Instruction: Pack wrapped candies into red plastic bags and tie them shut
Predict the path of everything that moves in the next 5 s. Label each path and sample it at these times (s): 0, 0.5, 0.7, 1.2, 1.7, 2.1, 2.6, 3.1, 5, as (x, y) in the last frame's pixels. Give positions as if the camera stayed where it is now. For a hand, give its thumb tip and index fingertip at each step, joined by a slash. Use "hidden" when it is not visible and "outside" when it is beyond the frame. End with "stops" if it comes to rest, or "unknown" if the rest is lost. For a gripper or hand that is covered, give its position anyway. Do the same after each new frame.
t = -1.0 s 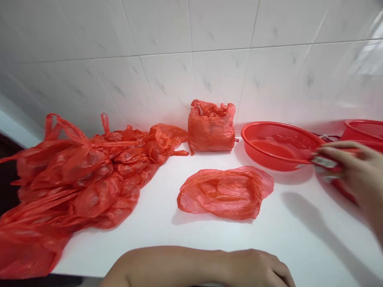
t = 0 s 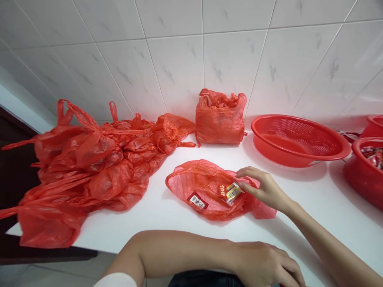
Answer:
small red candy with white label: (197, 202) (200, 202) (201, 203) (208, 211) (206, 204) (205, 199) (204, 192) (202, 193) (202, 180)
yellow and silver candy: (233, 192) (233, 191) (233, 191) (233, 191) (234, 188) (221, 178) (212, 182) stops
left hand: outside (222, 209)/(231, 210) (194, 196)/(205, 197) (208, 218)/(209, 211) (236, 195)/(231, 185) (221, 186)/(221, 183) (205, 198)/(220, 184) (207, 198)/(211, 189) (208, 175)/(210, 180)
right hand: (240, 181)/(235, 179) (245, 189)/(239, 170) (245, 195)/(242, 169) (255, 191)/(246, 167) (257, 186)/(249, 166) (260, 182)/(253, 163) (259, 182)/(252, 166) (256, 183)/(250, 168) unknown

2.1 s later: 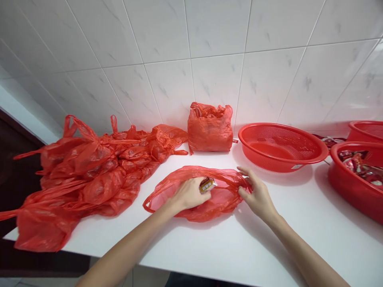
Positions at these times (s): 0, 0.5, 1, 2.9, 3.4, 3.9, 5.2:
small red candy with white label: (189, 205) (188, 198) (187, 199) (188, 186) (187, 186) hidden hidden
yellow and silver candy: (208, 185) (199, 189) (199, 190) (201, 188) (201, 188) (201, 187) hidden
left hand: (207, 192)/(207, 189) (189, 204)/(205, 191) (192, 204)/(198, 196) (193, 181)/(197, 187) (193, 182)/(196, 188) (194, 183)/(201, 185) (202, 194)/(205, 185)

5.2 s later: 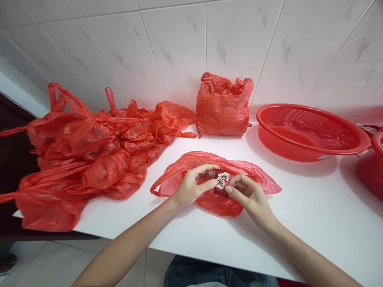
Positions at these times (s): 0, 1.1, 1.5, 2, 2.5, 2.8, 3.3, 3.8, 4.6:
red plastic bag: (217, 182) (217, 182) (217, 182) (217, 182) (217, 182) (217, 183) (227, 178) (231, 179) (245, 178)
dark red candy with white emblem: (222, 182) (226, 183) (225, 185) (215, 186) (215, 186) (215, 186) hidden hidden hidden
left hand: (219, 182)/(220, 172) (222, 184)/(223, 192) (221, 184)/(226, 194) (203, 163)/(205, 163) (206, 169)/(209, 166) (214, 179)/(218, 171) (257, 182)/(264, 166) (179, 181)/(187, 170) (165, 95)/(171, 88)
right hand: (226, 186)/(229, 190) (231, 184)/(231, 193) (230, 185)/(228, 193) (224, 188)/(221, 176) (270, 162)/(268, 161) (243, 178)/(251, 155) (259, 171)/(260, 150) (281, 170)/(278, 155) (315, 133)/(309, 118)

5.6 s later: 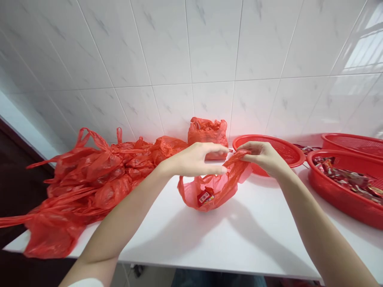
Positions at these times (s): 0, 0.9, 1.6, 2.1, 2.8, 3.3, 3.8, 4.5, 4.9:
red plastic bag: (211, 185) (221, 185) (220, 189) (219, 184) (218, 189) (217, 169) (214, 168) (203, 164) (205, 163)
left hand: (226, 173)/(230, 154) (222, 166)/(219, 165) (212, 181)/(222, 161) (188, 171)/(195, 160) (185, 143)/(186, 138) (228, 157)/(227, 136) (215, 150)/(221, 138) (203, 144)/(203, 130) (188, 137)/(188, 134)
right hand: (239, 157)/(236, 154) (259, 164)/(247, 156) (255, 166)/(244, 153) (254, 162)/(249, 156) (251, 156)/(245, 145) (222, 152)/(217, 140) (223, 158)/(218, 137) (209, 147)/(205, 154) (221, 144)/(221, 144)

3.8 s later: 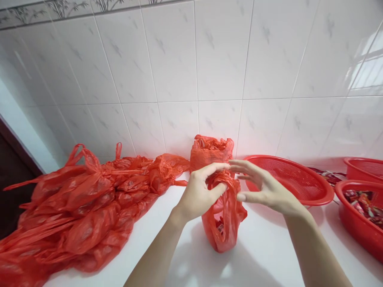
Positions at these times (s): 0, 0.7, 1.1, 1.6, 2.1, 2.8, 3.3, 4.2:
red plastic bag: (223, 214) (209, 202) (212, 200) (216, 203) (218, 203) (215, 204) stops
left hand: (224, 183)/(231, 167) (209, 174)/(209, 155) (190, 165)/(191, 159) (201, 179)/(202, 166) (201, 202)/(209, 176) (208, 184)/(202, 190) (205, 184)/(185, 181) (208, 180)/(189, 181)
right hand: (235, 197)/(227, 164) (216, 177)/(210, 183) (230, 173)/(230, 171) (237, 175)/(236, 172) (238, 176)/(237, 171) (237, 176)/(236, 173) (235, 179)/(230, 173) (232, 176)/(227, 176)

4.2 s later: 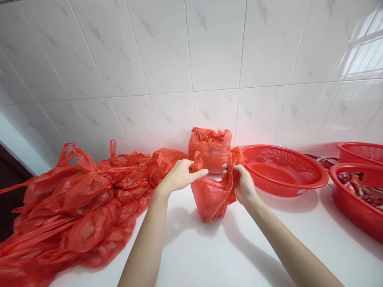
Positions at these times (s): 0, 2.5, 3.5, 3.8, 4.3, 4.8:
red plastic bag: (214, 195) (215, 198) (216, 203) (216, 197) (214, 197) (214, 208)
right hand: (232, 166)/(227, 166) (228, 165)/(233, 176) (222, 169)/(230, 179) (230, 159)/(238, 171) (218, 174)/(229, 182) (213, 184)/(217, 188)

